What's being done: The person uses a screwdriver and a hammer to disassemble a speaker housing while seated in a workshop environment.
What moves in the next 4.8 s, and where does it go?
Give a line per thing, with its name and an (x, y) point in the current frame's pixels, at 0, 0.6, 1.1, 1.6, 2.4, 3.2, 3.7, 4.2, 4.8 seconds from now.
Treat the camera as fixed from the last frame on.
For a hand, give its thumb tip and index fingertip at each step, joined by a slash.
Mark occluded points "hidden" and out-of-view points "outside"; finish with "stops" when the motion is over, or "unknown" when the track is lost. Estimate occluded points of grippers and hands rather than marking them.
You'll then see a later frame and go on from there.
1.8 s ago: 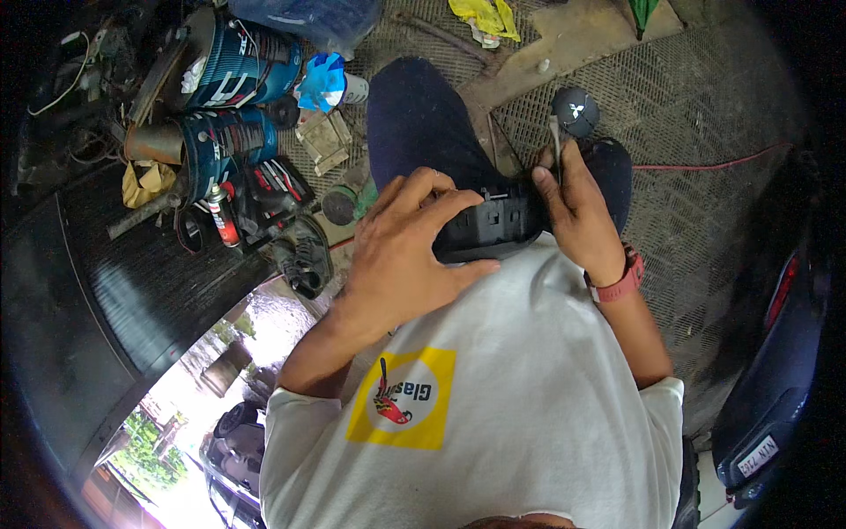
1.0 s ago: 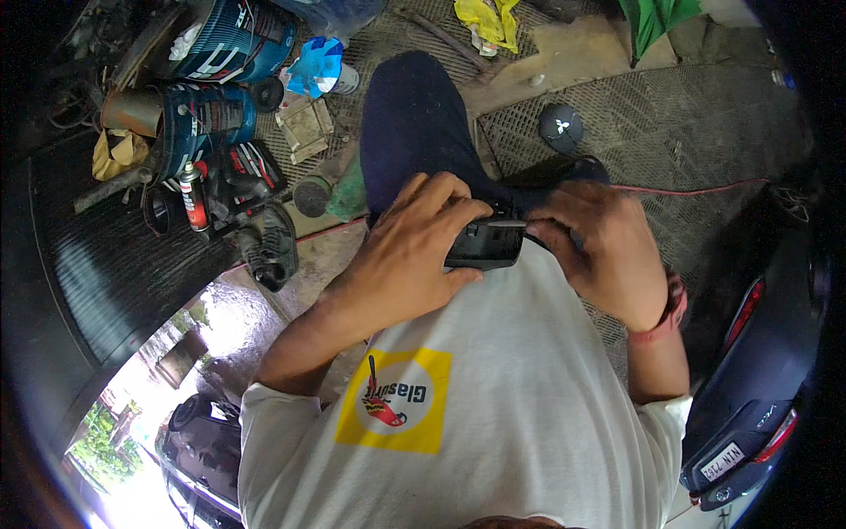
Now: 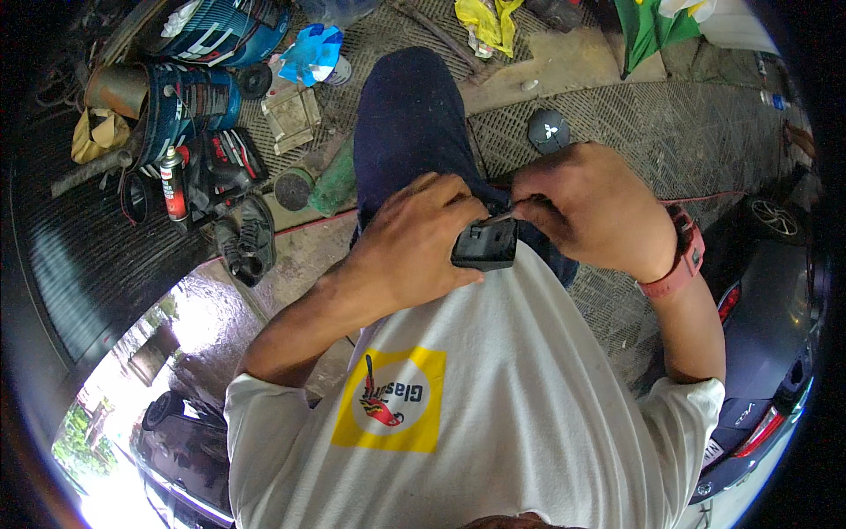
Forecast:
black plastic housing: (482, 243) (478, 247) (482, 197) (469, 203) (464, 220) (466, 236) (464, 241) (459, 210) (462, 215)
flathead screwdriver: (510, 214) (488, 213) (483, 206) (550, 188) (520, 203) (504, 210) (489, 219) (493, 230) (523, 208)
left hand: (471, 272)/(480, 216) (465, 280)/(474, 224) (469, 208)/(468, 171) (456, 236)/(451, 175) (441, 258)/(446, 191) (446, 270)/(455, 211) (445, 277)/(450, 219) (449, 247)/(447, 184) (448, 255)/(445, 188)
right hand: (523, 218)/(528, 206) (507, 210)/(510, 206) (493, 263)/(490, 217) (536, 227)/(538, 185) (526, 206)/(526, 202) (513, 211)/(514, 193) (505, 211)/(499, 202) (505, 259)/(504, 231) (480, 267)/(504, 185)

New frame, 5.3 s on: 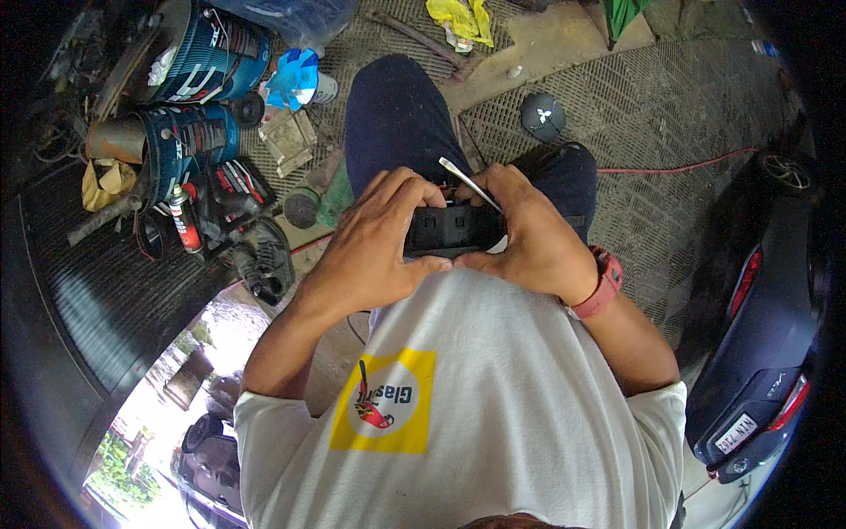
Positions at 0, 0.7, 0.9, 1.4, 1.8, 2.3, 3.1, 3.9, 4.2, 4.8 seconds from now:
black plastic housing: (449, 227) (453, 236) (452, 242) (439, 268) (433, 271) (431, 270) (439, 261) (447, 229) (451, 231) (441, 229)
flathead screwdriver: (478, 190) (471, 213) (465, 212) (453, 236) (456, 238) (455, 239) (465, 230) (474, 186) stops
left hand: (436, 258)/(433, 203) (446, 268)/(439, 211) (447, 275)/(435, 219) (424, 287)/(428, 254) (423, 258)/(434, 244) (444, 248)/(430, 227) (450, 237)/(456, 213) (446, 273)/(430, 202) (444, 269)/(437, 203) (431, 264)/(438, 201)
right hand: (468, 261)/(462, 194) (474, 270)/(469, 205) (471, 274)/(461, 212) (476, 296)/(448, 232) (483, 289)/(447, 232) (482, 285)/(441, 229) (487, 279)/(456, 220) (474, 258)/(461, 199) (464, 263)/(455, 201) (462, 261)/(455, 192)

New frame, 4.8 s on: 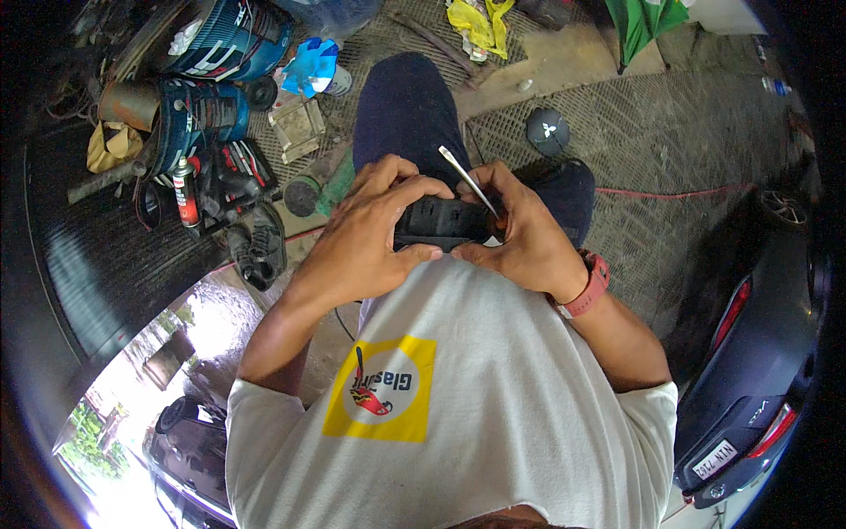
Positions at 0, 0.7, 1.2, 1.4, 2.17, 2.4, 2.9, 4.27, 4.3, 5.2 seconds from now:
black plastic housing: (443, 221) (445, 223) (447, 238) (450, 237) (455, 244) (455, 246) (447, 218) (455, 209) (455, 209) (462, 227)
flathead screwdriver: (476, 189) (478, 190) (503, 211) (490, 230) (488, 233) (474, 229) (462, 221) (495, 173) (495, 173) (504, 200)
left hand: (429, 254)/(443, 194) (436, 253)/(452, 199) (437, 267)/(450, 213) (445, 262)/(457, 205) (449, 267)/(460, 212) (450, 271)/(456, 215) (444, 237)/(452, 192) (455, 231)/(460, 182) (455, 232)/(461, 182) (454, 251)/(468, 151)
right hand: (459, 255)/(460, 188) (464, 254)/(464, 186) (515, 232)/(508, 201) (507, 248)/(500, 230) (499, 239)/(492, 231) (493, 245)/(485, 229) (473, 262)/(461, 225) (463, 246)/(486, 196) (462, 246)/(485, 195) (468, 268)/(483, 209)

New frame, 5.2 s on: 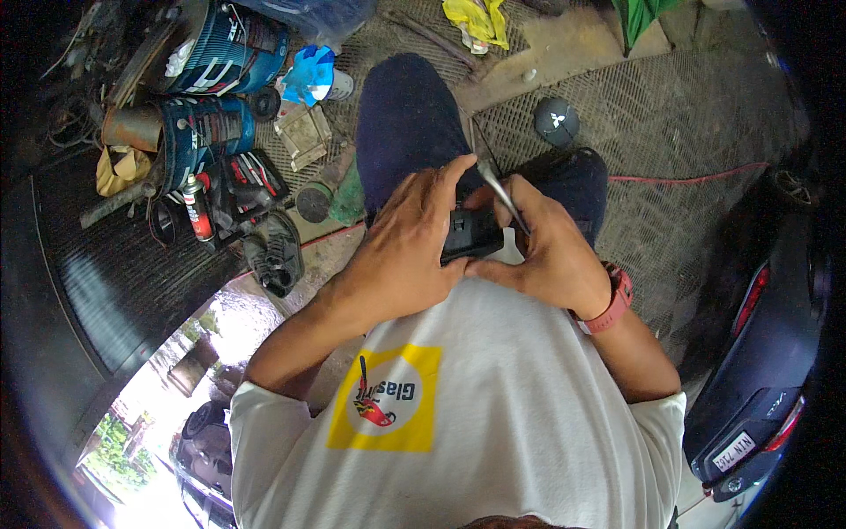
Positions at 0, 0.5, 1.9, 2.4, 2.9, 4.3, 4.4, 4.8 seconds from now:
black plastic housing: (467, 233) (476, 249) (435, 249) (444, 258) (440, 259) (437, 233) (432, 231) (433, 242)
flathead screwdriver: (508, 202) (480, 212) (472, 249) (468, 253) (469, 255) (527, 204) (543, 200) (519, 252)
left hand: (461, 256)/(466, 154) (469, 270)/(461, 167) (435, 251)/(482, 207) (456, 247)/(477, 209) (453, 252)/(477, 205) (413, 207)/(440, 187) (400, 216)/(434, 188) (405, 237)/(430, 204)
right hand: (475, 274)/(487, 213) (477, 292)/(471, 207) (494, 273)/(466, 232) (502, 275)/(472, 235) (499, 279)/(470, 237) (507, 241)/(532, 224) (489, 250)/(520, 222) (473, 275)/(504, 252)

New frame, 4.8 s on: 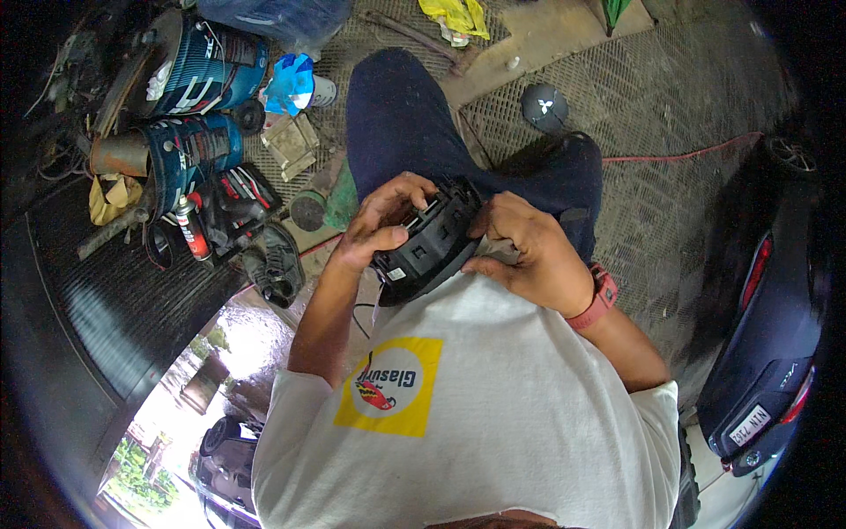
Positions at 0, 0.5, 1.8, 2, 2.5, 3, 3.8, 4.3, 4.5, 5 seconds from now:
black plastic housing: (427, 242) (422, 225) (435, 213) (436, 213) (458, 199) (459, 191) (455, 172) (440, 161) (424, 168) (402, 208)
flathead screwdriver: (516, 246) (530, 238) (516, 133) (521, 135) (533, 125) (564, 137) (550, 155) (555, 111) (526, 127) (510, 178)
left hand: (398, 239)/(422, 203) (386, 243)/(404, 192) (416, 252)/(415, 162) (417, 271)/(423, 181) (424, 206)/(432, 165) (422, 189)/(430, 161) (423, 216)/(414, 133) (453, 256)/(394, 135) (425, 214)/(393, 150) (393, 256)/(396, 219)
right hand: (471, 272)/(499, 248) (463, 258)/(517, 236) (473, 182)/(475, 155) (480, 178)/(482, 154) (494, 155)/(502, 148) (510, 173)/(521, 142) (497, 187)/(512, 143) (504, 136)/(521, 134) (486, 149)/(493, 144) (515, 191)/(516, 178)

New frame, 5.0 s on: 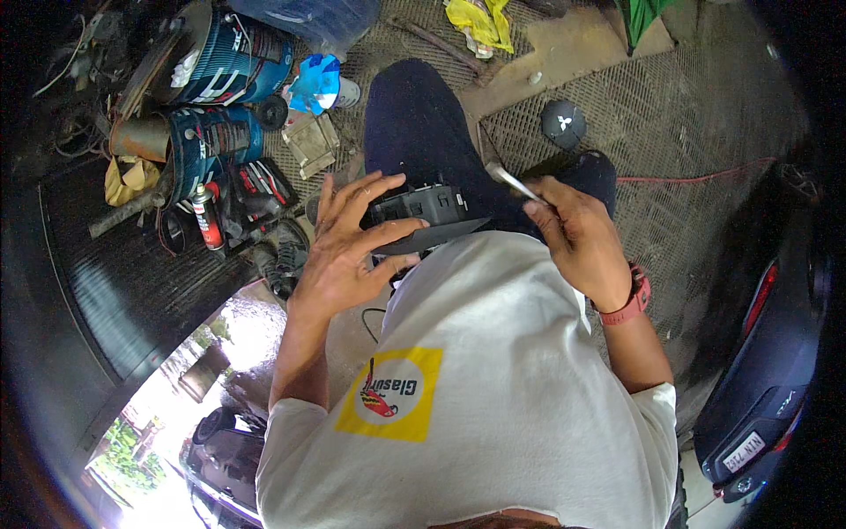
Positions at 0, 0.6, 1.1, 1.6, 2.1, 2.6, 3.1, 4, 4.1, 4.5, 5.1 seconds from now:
black plastic housing: (420, 216) (433, 228) (436, 228) (434, 231) (434, 240) (433, 233) (441, 203) (440, 241) (439, 241) (442, 229) (455, 210)
flathead screwdriver: (527, 193) (499, 202) (501, 201) (492, 202) (480, 214) (478, 215) (477, 198) (489, 225) (484, 226) (487, 221) (493, 214)
left hand: (408, 261)/(414, 226) (396, 254)/(401, 242) (409, 261)/(434, 244) (416, 260)/(428, 255) (427, 266)/(435, 272) (440, 263)/(442, 262) (435, 240)/(443, 223) (441, 267)/(441, 276) (440, 272)/(441, 280) (451, 263)/(452, 260) (447, 244)/(459, 225)
right hand: (531, 206)/(532, 194) (512, 211)/(507, 199) (511, 208)/(508, 197) (501, 206)/(498, 199) (496, 208)/(493, 200) (492, 201)/(491, 193) (501, 258)/(492, 216) (503, 224)/(496, 211) (498, 227)/(489, 213) (507, 229)/(502, 221) (508, 272)/(507, 225)

